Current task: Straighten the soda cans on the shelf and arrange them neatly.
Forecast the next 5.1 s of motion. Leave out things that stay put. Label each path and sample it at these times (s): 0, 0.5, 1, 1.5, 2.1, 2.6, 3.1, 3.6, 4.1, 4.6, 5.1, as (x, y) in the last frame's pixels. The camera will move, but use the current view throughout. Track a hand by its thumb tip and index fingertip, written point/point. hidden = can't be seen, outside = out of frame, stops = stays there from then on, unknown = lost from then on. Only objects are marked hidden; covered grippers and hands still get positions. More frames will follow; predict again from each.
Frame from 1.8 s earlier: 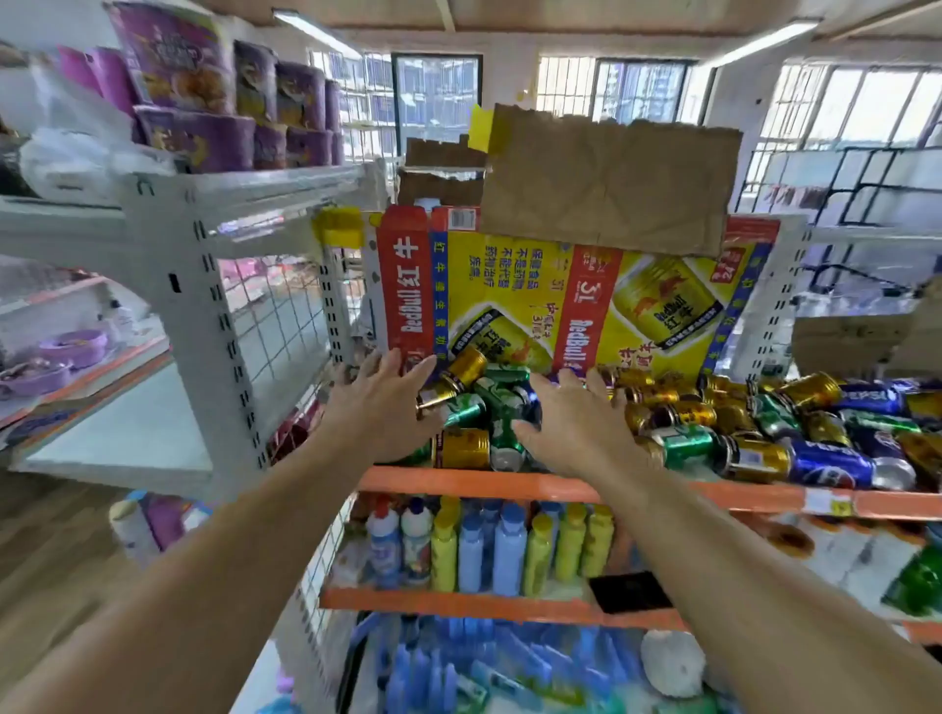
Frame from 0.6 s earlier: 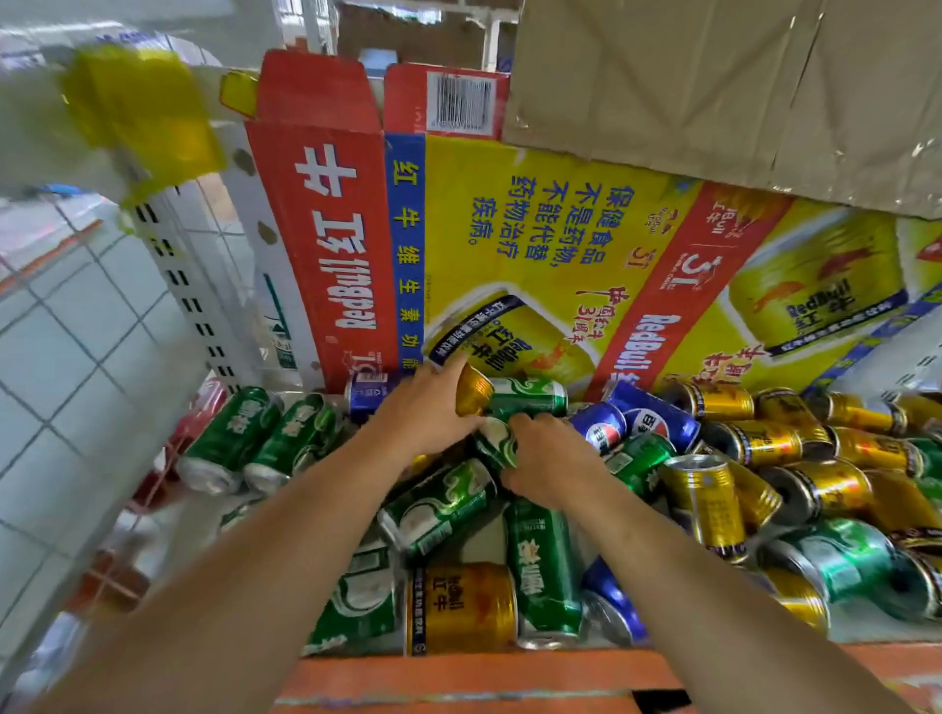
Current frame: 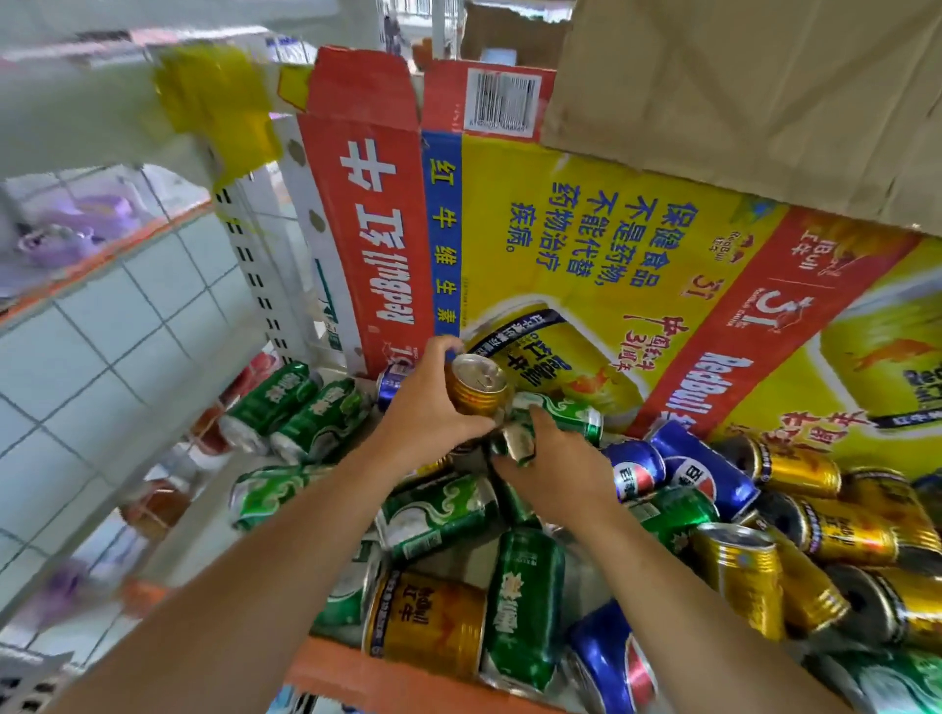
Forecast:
gold Red Bull can: (478, 387) (485, 396) (475, 419) (493, 436) (465, 418) stops
green Sprite can: (514, 456) (552, 423) (542, 458) (529, 457) (517, 452) (530, 446) stops
gold Red Bull can: (424, 473) (424, 473) (424, 473) (424, 473) (421, 449) (408, 446) (380, 434) (373, 434) (382, 449) (345, 440) (345, 440)
green Sprite can: (439, 517) (439, 517) (439, 517) (439, 517) (439, 517) (414, 522) (424, 504) (438, 500) (445, 500) (460, 475) (460, 475)
green Sprite can: (274, 493) (274, 493) (274, 493) (274, 493) (274, 493) (274, 493) (274, 493) (274, 493) (274, 493) (241, 505) (272, 493)
green Sprite can: (349, 587) (349, 587) (349, 587) (349, 587) (349, 587) (349, 587) (349, 587) (349, 587) (349, 587) (349, 587) (308, 561)
left hand: (497, 418)/(469, 347) (502, 433)/(485, 368) (497, 454)/(490, 367) (523, 471)/(512, 416) (434, 443)/(438, 391) (401, 479)/(410, 427) (411, 423)/(399, 403) (406, 436)/(388, 386) (413, 475)/(415, 404) (336, 482)/(349, 459) (327, 494)/(331, 476)
right hand: (492, 448)/(532, 396) (567, 386)/(596, 368) (543, 416)/(537, 429) (502, 430)/(511, 425) (506, 408)/(528, 381) (451, 541)/(421, 467) (417, 521)/(433, 436) (407, 494)/(437, 412) (419, 492)/(444, 422) (319, 517)/(334, 495) (309, 601)/(323, 520)

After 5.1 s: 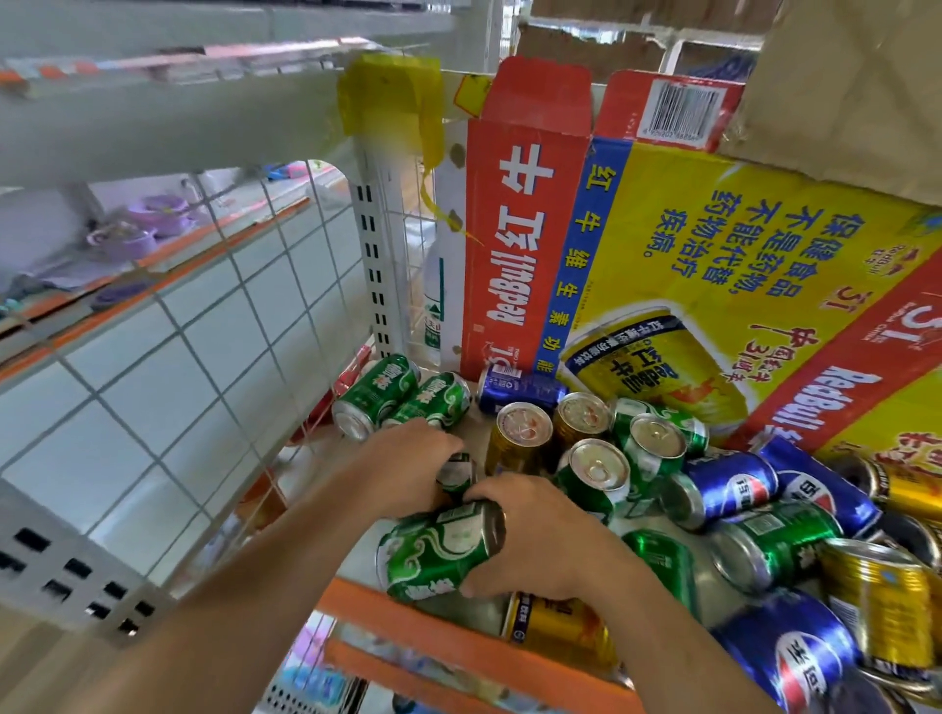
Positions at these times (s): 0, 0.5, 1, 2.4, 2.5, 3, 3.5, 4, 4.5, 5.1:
green Sprite can: (450, 476) (436, 464) (423, 466) (379, 489) (371, 491) (380, 490) stops
green Sprite can: (439, 549) (482, 514) (478, 514) (483, 513) (485, 513) (482, 513) (496, 509) stops
green Sprite can: (374, 395) (374, 395) (374, 395) (374, 395) (374, 395) (374, 395) (400, 383) (400, 380) (405, 382) (406, 401)
green Sprite can: (431, 403) (431, 403) (431, 403) (431, 403) (431, 403) (431, 403) (422, 415) (422, 420) (455, 398) (470, 408)
left hand: (451, 486)/(453, 469) (456, 480)/(436, 415) (445, 512)/(428, 416) (424, 521)/(413, 440) (425, 524)/(407, 438) (421, 494)/(410, 424) (405, 388)/(396, 372) (403, 399)/(394, 356) (423, 399)/(393, 334) (431, 398)/(409, 347)
right hand: (461, 585)/(459, 509) (458, 527)/(477, 460) (441, 549)/(493, 447) (451, 517)/(457, 406) (452, 514)/(465, 414) (448, 502)/(449, 427) (438, 401)/(439, 378) (404, 397)/(440, 393) (437, 418)/(461, 346) (466, 398)/(477, 356)

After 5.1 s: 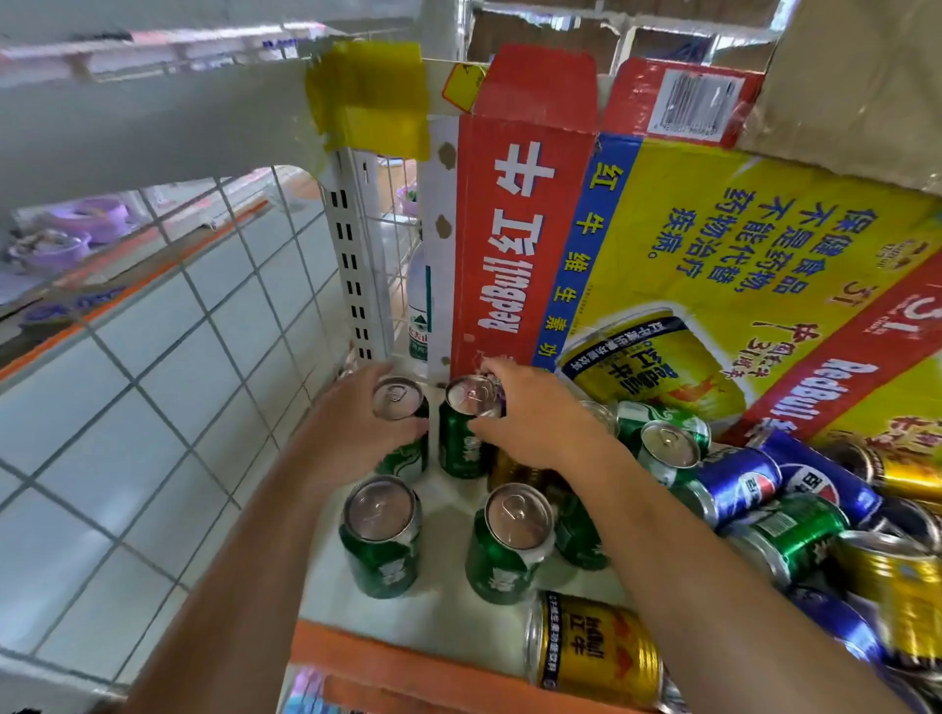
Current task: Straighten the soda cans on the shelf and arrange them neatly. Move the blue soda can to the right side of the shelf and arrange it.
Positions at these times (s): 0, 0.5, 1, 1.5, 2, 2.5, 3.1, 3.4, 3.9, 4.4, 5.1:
gold Red Bull can: (595, 648) (595, 648) (615, 648) (640, 602) (646, 599) (633, 601) stops
green Sprite can: (701, 606) (701, 606) (693, 641) (719, 593) (714, 572) (681, 557) stops
green Sprite can: (665, 423) (665, 423) (665, 423) (665, 423) (665, 423) (665, 423) (672, 424) (675, 425) (684, 454) (696, 435) (665, 404)
blue Pepsi can: (729, 487) (729, 487) (729, 487) (729, 487) (729, 487) (691, 495) (676, 489) (730, 459) (791, 459) (799, 464) (714, 474)
left hand: (430, 422)/(399, 366) (724, 603)/(715, 562) (614, 697)/(626, 621) (688, 666)/(657, 562) (691, 650)/(646, 540) (712, 539)/(676, 488) (664, 401)/(663, 386) (673, 422)/(686, 402) (674, 474)/(680, 445) (714, 466)/(683, 402) (652, 386)/(632, 381)
right hand: (468, 420)/(474, 371) (711, 474)/(724, 478) (637, 603)/(653, 542) (694, 520)/(696, 520) (696, 499)/(701, 552) (708, 451)/(731, 496) (707, 523)/(683, 443) (723, 483)/(744, 436) (907, 414)/(837, 422) (833, 428)/(782, 420) (700, 464)/(716, 433)

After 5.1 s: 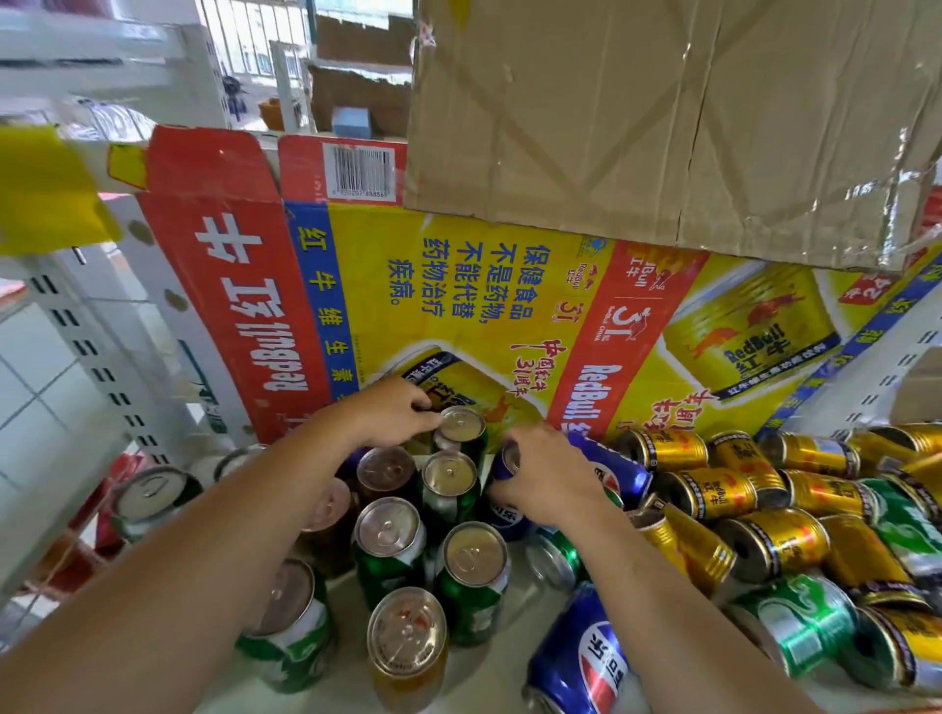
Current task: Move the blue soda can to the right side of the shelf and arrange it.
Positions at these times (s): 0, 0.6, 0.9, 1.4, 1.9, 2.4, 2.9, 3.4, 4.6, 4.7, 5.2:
blue Pepsi can: (350, 461) (351, 434) (351, 421) (351, 397) (569, 486) (570, 582) (562, 597) (562, 595) (637, 578) stops
green Sprite can: (556, 555) (556, 555) (556, 555) (556, 555) (565, 549) (580, 525) (586, 526) (593, 525) (621, 501) stops
blue Pepsi can: (580, 657) (580, 657) (580, 657) (580, 657) (580, 657) (580, 657) (580, 657) (580, 657) (626, 634) (630, 632) (594, 650)
gold Red Bull can: (658, 539) (658, 539) (658, 539) (658, 539) (658, 539) (658, 539) (658, 539) (658, 539) (722, 579) (725, 581) (682, 584)
left hand: (442, 419)/(433, 416) (348, 447)/(379, 428) (345, 446)/(365, 433) (373, 417)/(340, 352) (582, 503)/(550, 398) (580, 601)/(566, 496) (562, 620)/(544, 510) (556, 616)/(535, 500) (621, 648)/(619, 570) (629, 654)/(616, 545) (608, 713)/(561, 603)
right hand: (486, 486)/(501, 452) (496, 447)/(497, 435) (512, 454)/(519, 439) (533, 455)/(538, 434) (556, 582)/(557, 494) (575, 566)/(582, 486) (587, 546)/(602, 491) (565, 520)/(586, 487) (701, 576)/(712, 537) (705, 581)/(715, 538) (657, 594)/(639, 540)

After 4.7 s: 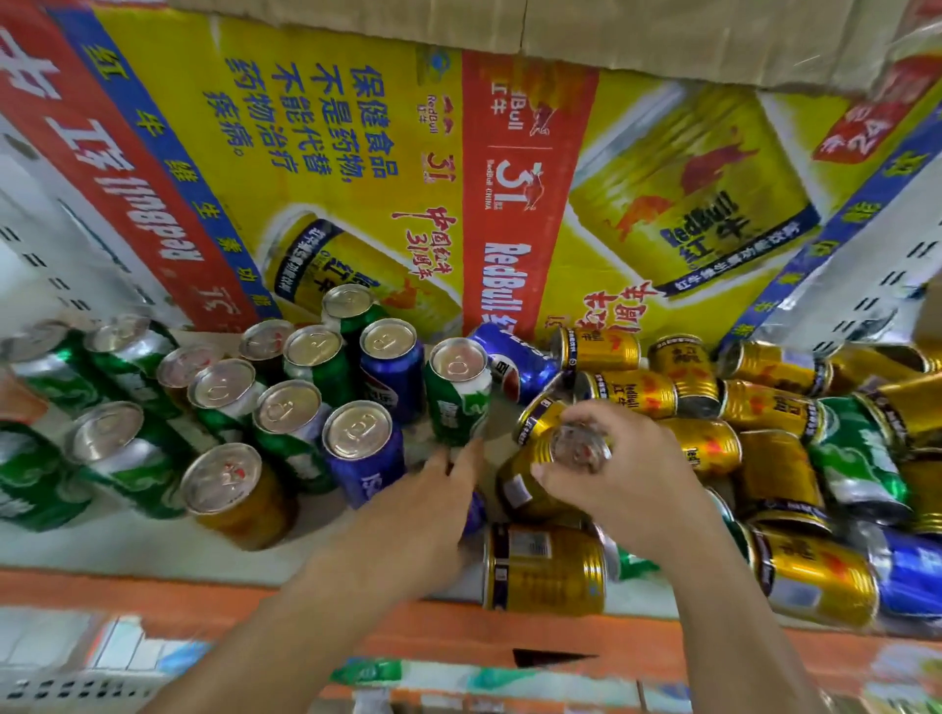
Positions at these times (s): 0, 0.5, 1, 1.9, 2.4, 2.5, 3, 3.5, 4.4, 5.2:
blue Pepsi can: (473, 512) (429, 523) (416, 516) (416, 522) (449, 512) stops
gold Red Bull can: (549, 470) (511, 468) (501, 454) (511, 448) (511, 448) (511, 448) (519, 444) (523, 441) (482, 434) (467, 442)
gold Red Bull can: (546, 568) (546, 568) (546, 568) (509, 546) (548, 544) (557, 553) (499, 545) (500, 520) stops
gold Red Bull can: (540, 420) (540, 420) (540, 420) (540, 420) (540, 420) (540, 420) (540, 420) (540, 420) (567, 446) (567, 466)
blue Pepsi can: (514, 362) (514, 362) (514, 362) (514, 362) (514, 362) (514, 362) (514, 362) (514, 362) (514, 362) (550, 381)
left hand: (464, 530)/(481, 431) (427, 576)/(402, 477) (448, 572)/(418, 471) (438, 560)/(415, 474) (469, 506)/(482, 453) (475, 516)/(506, 457) (502, 444)/(530, 412) (513, 442)/(545, 407) (508, 447)/(481, 404) (533, 394)/(553, 357)
right hand: (530, 468)/(553, 427) (484, 476)/(485, 425) (468, 459)/(477, 398) (507, 604)/(473, 499) (525, 560)/(511, 459) (529, 547)/(517, 471) (500, 522)/(489, 487) (530, 472)/(565, 490) (547, 460)/(554, 399) (631, 408)/(634, 364)

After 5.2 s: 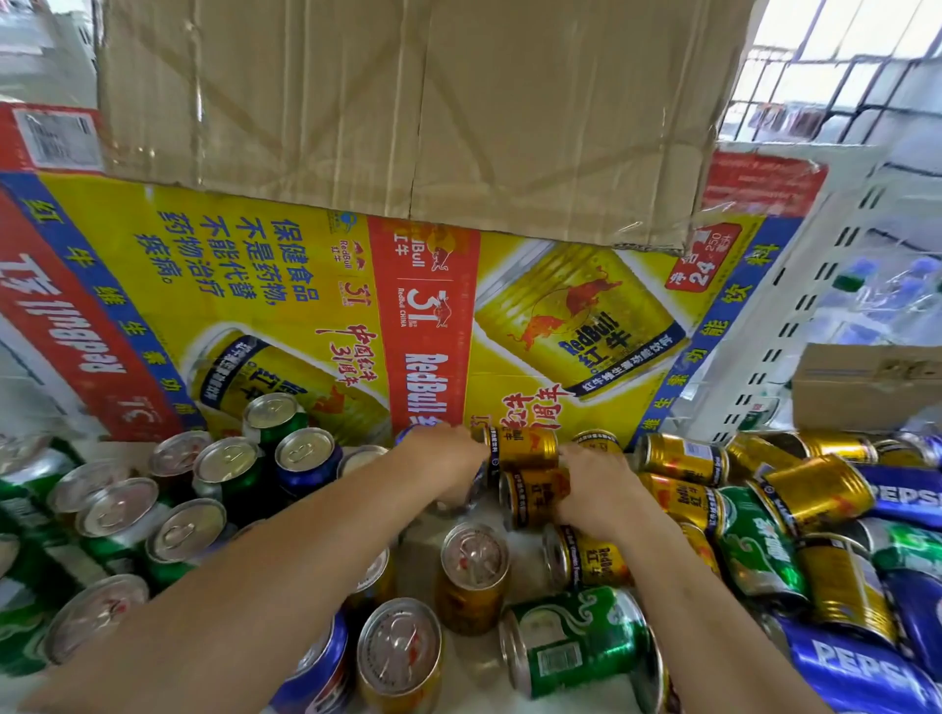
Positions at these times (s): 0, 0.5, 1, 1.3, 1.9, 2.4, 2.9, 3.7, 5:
blue Pepsi can: (468, 484) (394, 445) (408, 445) (403, 437) (396, 431) (393, 441) stops
gold Red Bull can: (533, 496) (528, 495) (517, 496) (471, 484) (447, 499) stops
gold Red Bull can: (521, 446) (521, 446) (521, 446) (516, 447) (505, 450) (504, 459) (512, 463) (527, 469) (527, 469)
gold Red Bull can: (586, 558) (586, 558) (586, 558) (586, 558) (586, 558) (586, 558) (586, 558) (578, 534) (574, 538)
green Sprite can: (574, 640) (574, 640) (574, 640) (574, 640) (574, 640) (574, 640) (574, 640) (574, 640) (551, 637)
left hand: (454, 498)/(475, 458) (446, 489)/(464, 452) (425, 456)/(412, 413) (423, 443)/(404, 406) (416, 424)/(413, 391) (428, 442)/(423, 414) (432, 444)/(421, 435) (521, 540)/(521, 516) (565, 674)/(564, 563)
right hand: (549, 507)/(551, 461) (527, 520)/(551, 460) (533, 518)/(527, 458) (459, 494)/(456, 440) (526, 468)/(522, 419) (515, 495)/(520, 437) (488, 479)/(505, 417) (566, 529)/(569, 456) (553, 543)/(550, 495)

